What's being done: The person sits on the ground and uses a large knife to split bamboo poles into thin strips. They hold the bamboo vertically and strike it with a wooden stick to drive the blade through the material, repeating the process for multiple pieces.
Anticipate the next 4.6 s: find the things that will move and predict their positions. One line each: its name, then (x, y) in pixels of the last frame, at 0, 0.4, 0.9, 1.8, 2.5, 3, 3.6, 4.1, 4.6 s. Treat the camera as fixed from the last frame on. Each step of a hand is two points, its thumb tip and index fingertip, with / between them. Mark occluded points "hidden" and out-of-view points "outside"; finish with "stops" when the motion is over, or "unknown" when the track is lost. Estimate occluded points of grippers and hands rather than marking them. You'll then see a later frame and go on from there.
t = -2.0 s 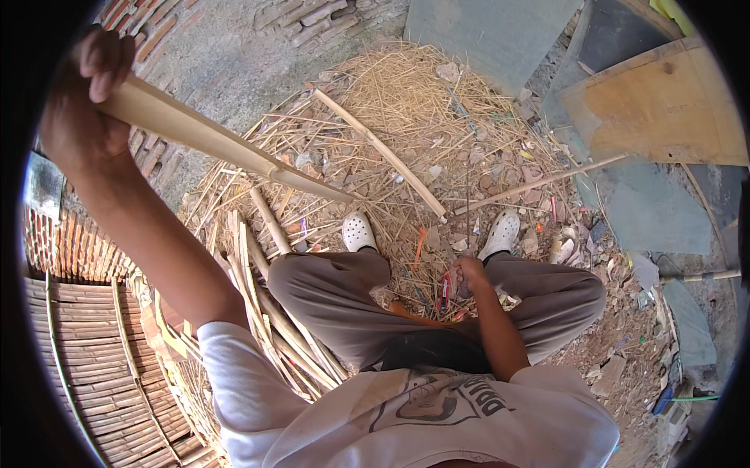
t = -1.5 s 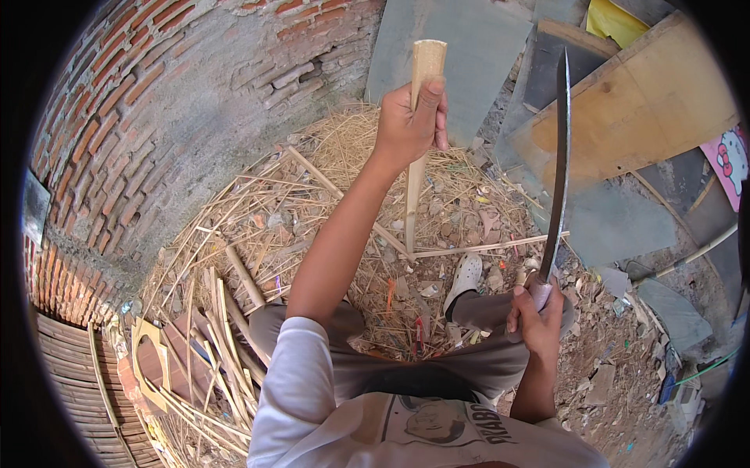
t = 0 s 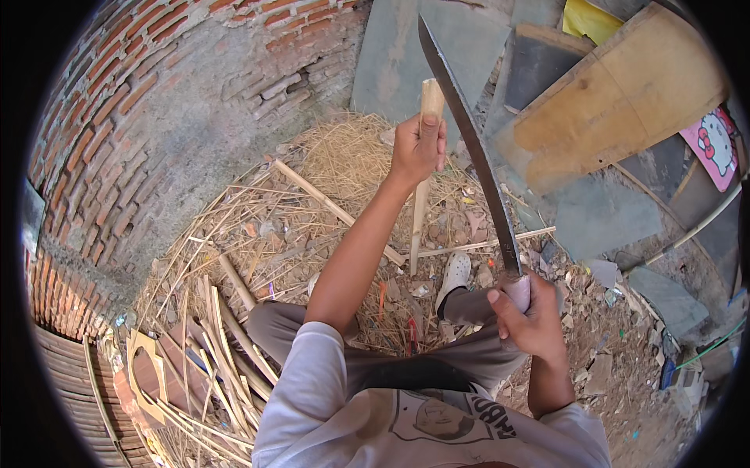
machete with purple handle: (485, 178) (481, 179) (482, 177) (533, 165) (463, 185) (406, 196) (394, 174) (357, 154) (321, 158)
long bamboo slat: (423, 175) (423, 180) (424, 178) (427, 180) (428, 170) (426, 175) (433, 160) (416, 162) (388, 167)
thick wooden stick: hidden hidden hidden hidden hidden hidden hidden (597, 192) (566, 148)
left hand: (429, 113)/(443, 138) (414, 111)/(445, 138) (417, 112)/(443, 139) (425, 110)/(447, 140) (426, 225)/(410, 182) (403, 303)/(387, 270) (371, 295)/(364, 276) (324, 252)/(331, 247) (268, 246)/(291, 250)
right hand: (490, 295)/(498, 291) (493, 287)/(502, 287) (486, 295)/(491, 296) (491, 275)/(499, 276) (465, 265)/(458, 276) (475, 247)/(471, 239) (483, 373)/(490, 374) (594, 266)/(600, 259) (611, 232)/(608, 213)

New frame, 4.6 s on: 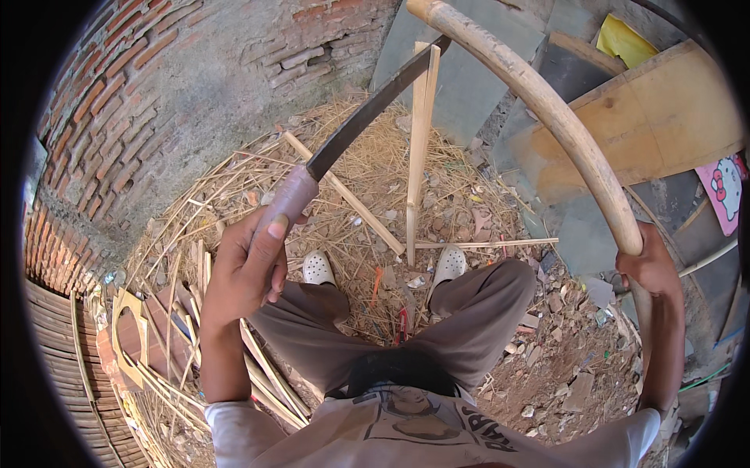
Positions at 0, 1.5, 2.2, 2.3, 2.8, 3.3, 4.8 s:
machete with purple handle: (348, 129) (390, 200) (378, 220) (374, 222) (380, 237) (378, 246) (408, 267)
long bamboo slat: (418, 150) (449, 162) (430, 161) (423, 165) (436, 148) (428, 149) (407, 162)
thick wooden stick: (592, 164) (609, 213) (524, 260) (595, 203) (541, 223) (500, 267) hidden
left hand: (276, 217)/(300, 224) (341, 251)/(331, 257) (344, 257)/(336, 260) (345, 260)/(336, 264) (352, 281)/(342, 277) (354, 281)/(342, 280) (422, 310)/(404, 306)
right hand: (623, 255)/(622, 236) (594, 268)/(595, 258) (541, 289)/(542, 281) (585, 261)/(586, 251) (564, 285)/(565, 269) (512, 307)/(516, 295) (478, 286)/(486, 273)

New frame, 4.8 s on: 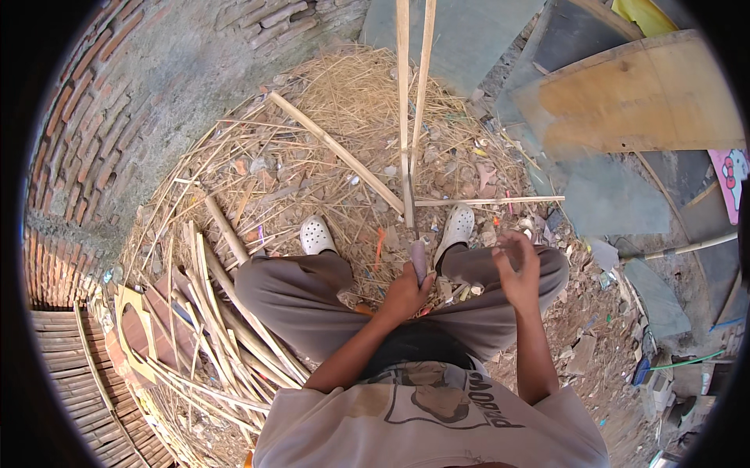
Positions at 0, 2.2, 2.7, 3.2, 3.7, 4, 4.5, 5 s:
machete with purple handle: (415, 232) (485, 222) (482, 224) (470, 223) (480, 221) (473, 224) (483, 230) (487, 224)
long bamboo slat: (409, 117) (339, 96) (415, 159) (423, 183) (330, 140) (100, 211) hidden hidden
split bamboo strip: hidden (442, 151) (442, 151) (444, 160) (391, 112) (98, 212) hidden hidden
left hand: (432, 279)/(413, 274) outside (434, 169)/(405, 162) (428, 198)/(416, 196) (344, 148)/(331, 148) (111, 229)/(112, 233) (388, 185)/(379, 179) (433, 227)/(431, 222)
right hand: (492, 254)/(501, 240) (460, 264)/(465, 268) (451, 263)/(457, 266) (443, 266)/(449, 268) (448, 257)/(453, 262) (444, 257)/(447, 261) (452, 258)/(457, 262) (458, 262)/(463, 264)

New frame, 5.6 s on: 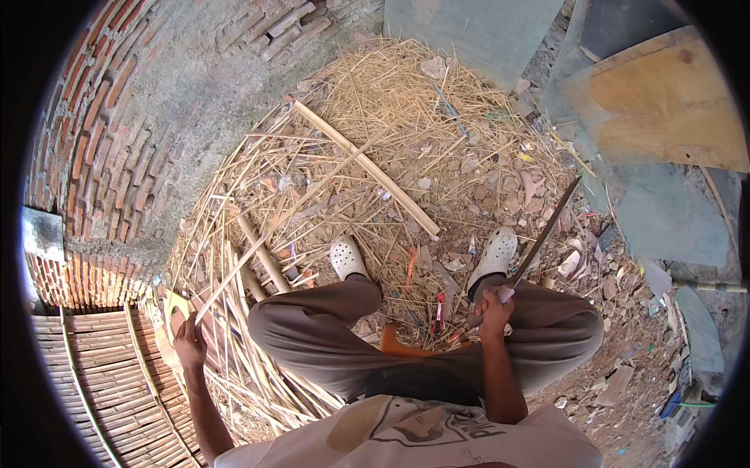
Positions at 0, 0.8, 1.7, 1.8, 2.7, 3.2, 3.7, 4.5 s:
machete with purple handle: (533, 252) (520, 251) (520, 246) (517, 246) (620, 269) (558, 274) (655, 248) (350, 312)
wide half bamboo pole: (368, 165) (371, 164) (339, 63) (369, 97) (470, 159) (460, 162) (455, 164) (400, 229)
left hand: (196, 324)/(193, 312) (415, 192)/(404, 202) (314, 99)/(254, 111) (330, 46)/(270, 56) (463, 170)/(487, 167) (455, 184)/(471, 175) (447, 187)/(466, 170) (395, 455)/(340, 374)
right hand: (487, 290)/(493, 293) (475, 300)/(485, 299) (477, 289)/(481, 293) (475, 288)/(478, 292) (514, 424)/(525, 417) (497, 412)/(513, 405) (504, 414)/(517, 402) (340, 404)/(351, 359)

